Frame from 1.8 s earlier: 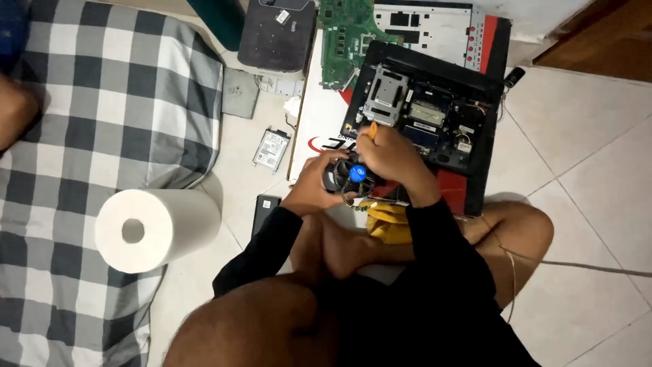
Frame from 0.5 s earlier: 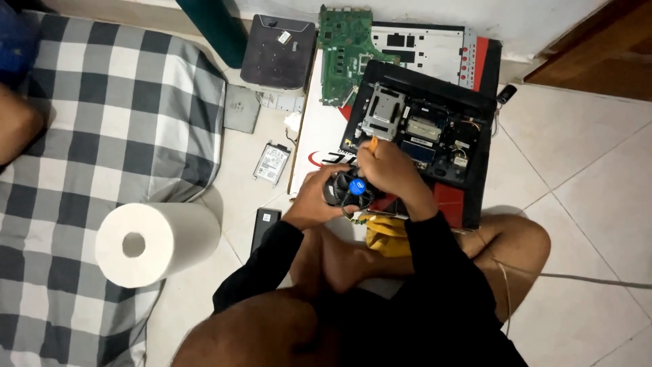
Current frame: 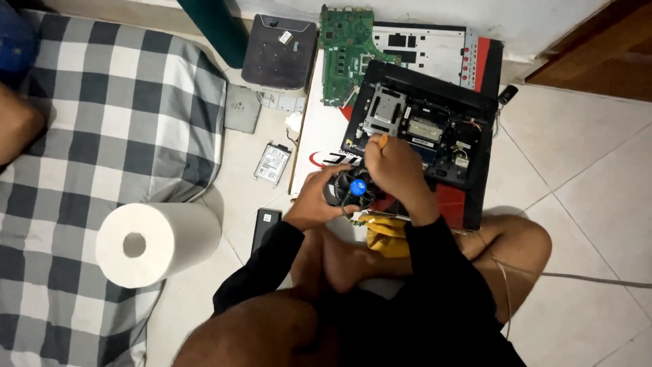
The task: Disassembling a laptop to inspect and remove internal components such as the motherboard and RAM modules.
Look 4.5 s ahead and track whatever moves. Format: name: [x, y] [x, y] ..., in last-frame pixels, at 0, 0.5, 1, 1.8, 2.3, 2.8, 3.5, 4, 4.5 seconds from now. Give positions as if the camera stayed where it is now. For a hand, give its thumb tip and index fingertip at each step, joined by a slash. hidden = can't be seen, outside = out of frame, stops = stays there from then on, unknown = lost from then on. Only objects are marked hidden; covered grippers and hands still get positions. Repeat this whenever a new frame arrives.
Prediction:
right hand: [370, 151]/[367, 167] [359, 158]/[358, 173] [371, 147]/[367, 168] [360, 154]/[363, 174] [357, 158]/[353, 170] [362, 157]/[361, 171] [362, 155]/[363, 170] [357, 161]/[353, 170] [364, 162]/[357, 171]

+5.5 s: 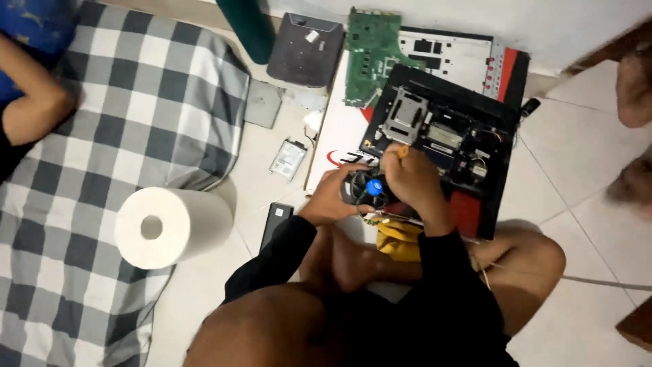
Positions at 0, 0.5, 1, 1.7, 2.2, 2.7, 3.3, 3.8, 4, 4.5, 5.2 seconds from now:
orange-handled brush: [400, 154] [396, 155] [397, 152] [409, 159] [423, 185] [412, 198] [416, 202] [424, 196] [419, 198] [418, 200] [415, 211]
right hand: [387, 160]/[383, 172] [384, 156]/[381, 164] [387, 157]/[380, 165] [399, 157]/[388, 170] [422, 181]/[416, 186] [411, 192]/[404, 195] [414, 199]/[408, 204] [425, 195]/[416, 196] [420, 198]/[410, 201] [416, 199]/[410, 203] [409, 210]/[402, 216]

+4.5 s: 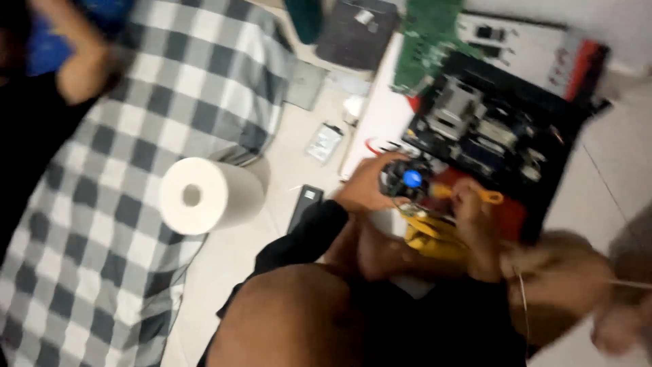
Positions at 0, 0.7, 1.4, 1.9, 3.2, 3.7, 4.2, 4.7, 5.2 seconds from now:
black CPU cooler fan with blue center: [407, 180] [407, 179] [408, 177] [397, 166] stops
orange-handled brush: [464, 194] [460, 205] [636, 297] [594, 207] [569, 185] [580, 190] [590, 190] hidden hidden
black laptop with exposed internals: [493, 127] [493, 127] [493, 127] [493, 127] [492, 120] [493, 122] [504, 120] [503, 124] [545, 137]
small drive connector with ribbon cable: [423, 81] [423, 81] [423, 81] [423, 81] [407, 92] [411, 87] [414, 81] [419, 74] [376, 73]
left hand: [407, 203]/[405, 156] [404, 206]/[404, 158] [377, 195]/[401, 155] [386, 144]/[408, 119] [410, 96]/[405, 86] [416, 98]/[411, 90] [424, 93]/[426, 83] [425, 97]/[429, 81] [397, 87]/[375, 89]
right hand: [461, 192]/[454, 196] [453, 203]/[444, 208] [632, 291]/[629, 282] [579, 196]/[586, 192] [518, 176]/[565, 180] [543, 183]/[579, 183] [570, 182]/[594, 185] [581, 188]/[579, 193] [618, 208]/[620, 212]

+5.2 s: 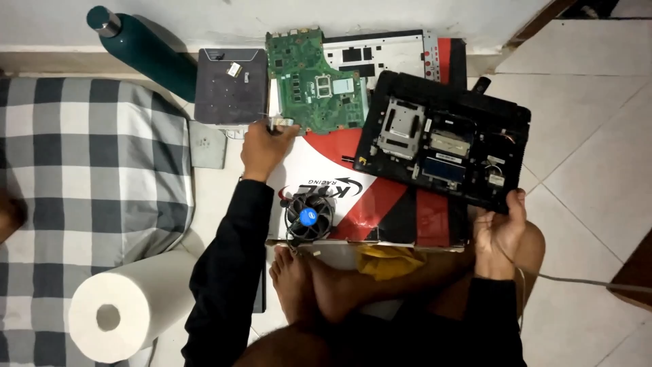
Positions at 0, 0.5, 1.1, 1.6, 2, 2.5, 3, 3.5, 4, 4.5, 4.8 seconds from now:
orange-handled brush: hidden hidden [491, 152] [492, 161] [461, 219] [457, 312] [513, 355] [480, 311] [485, 317] [466, 315] [446, 297]
black laptop with exposed internals: [443, 142] [434, 136] [412, 129] [404, 130] [412, 135] stops
green motherboard: [311, 84] [291, 85] [283, 83] [286, 91] stops
small drive connector with ribbon cable: [275, 125] [234, 122] [225, 122] [258, 126] [336, 183] [383, 265] [416, 294] [413, 260] [410, 257] [400, 253] [401, 245]
left hand: [300, 132]/[281, 138] [252, 116]/[249, 126] [241, 116]/[241, 123] [263, 148]/[266, 122] [345, 221]/[345, 186] [386, 327]/[402, 257] outside/[447, 279] [423, 314]/[419, 238] [413, 311]/[406, 236] [402, 307]/[403, 235] [407, 304]/[399, 231]
right hand: [516, 191]/[519, 193] [508, 177]/[512, 178] [478, 163]/[491, 162] [462, 177]/[479, 166] [464, 223]/[447, 208] [463, 320]/[446, 327] [514, 362]/[490, 364] [476, 317]/[469, 327] [496, 326]/[483, 332] [461, 324]/[487, 333] [451, 303]/[440, 301]

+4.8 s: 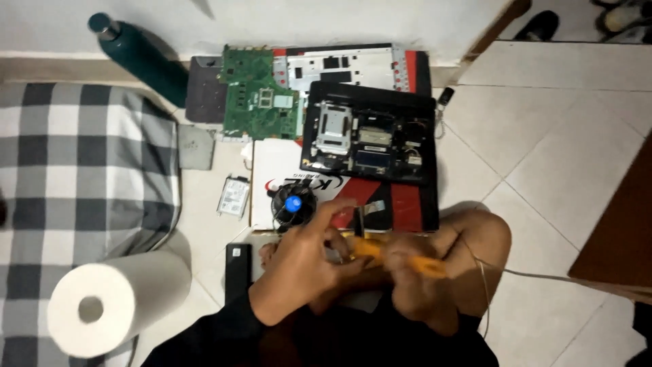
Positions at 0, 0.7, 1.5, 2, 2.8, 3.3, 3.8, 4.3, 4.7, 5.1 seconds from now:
orange-handled brush: [395, 257] [435, 244] [446, 263] [432, 271] [426, 285] [417, 295] [421, 292] [432, 286] [428, 297] [430, 282]
small drive connector with ribbon cable: [360, 221] [368, 245] [366, 244] [362, 249] [366, 258] [367, 258] [368, 260] [371, 270] [371, 279] [365, 266]
left hand: [363, 266]/[354, 201] [368, 277]/[367, 222] [362, 286]/[363, 215] [357, 288]/[368, 221] [357, 295]/[371, 227] [358, 296]/[372, 226] [360, 297]/[371, 230] [361, 303]/[378, 243] [361, 309]/[375, 254] [356, 297]/[362, 242]
right hand: [399, 262]/[391, 262] [438, 248]/[430, 260] [445, 281]/[430, 261] [437, 274]/[421, 283] [431, 292]/[424, 301] [414, 296]/[416, 315] [416, 302]/[417, 313] [440, 281]/[433, 301] [442, 273]/[443, 311] [446, 277]/[456, 253]

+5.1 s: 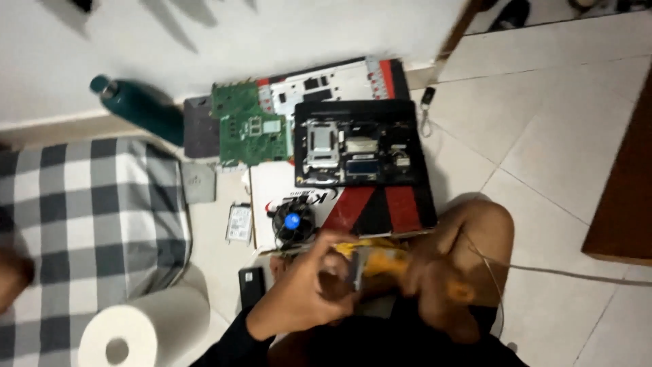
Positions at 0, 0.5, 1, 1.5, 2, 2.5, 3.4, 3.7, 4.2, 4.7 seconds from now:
orange-handled brush: [416, 275] [424, 265] [426, 265] [416, 274] [413, 267] [451, 228] [403, 250] [432, 253] [433, 263] [405, 272]
small drive connector with ribbon cable: [359, 269] [366, 269] [368, 268] [356, 254] [358, 253] [350, 238] [361, 247] [351, 258] [356, 264] [341, 253]
left hand: [354, 301]/[353, 246] [356, 304]/[361, 244] [356, 302]/[368, 244] [354, 286]/[352, 227] [351, 290]/[356, 231] [345, 259]/[343, 226] [359, 290]/[340, 210] [350, 298]/[341, 220] [351, 311]/[342, 229] [352, 296]/[313, 231]
right hand: [429, 268]/[437, 244] [443, 258]/[445, 262] [440, 255]/[426, 281] [427, 270]/[414, 292] [411, 262]/[412, 287] [477, 238]/[457, 230] [376, 263]/[399, 259] [451, 264]/[423, 259] [443, 261]/[435, 282] [381, 280]/[371, 268]

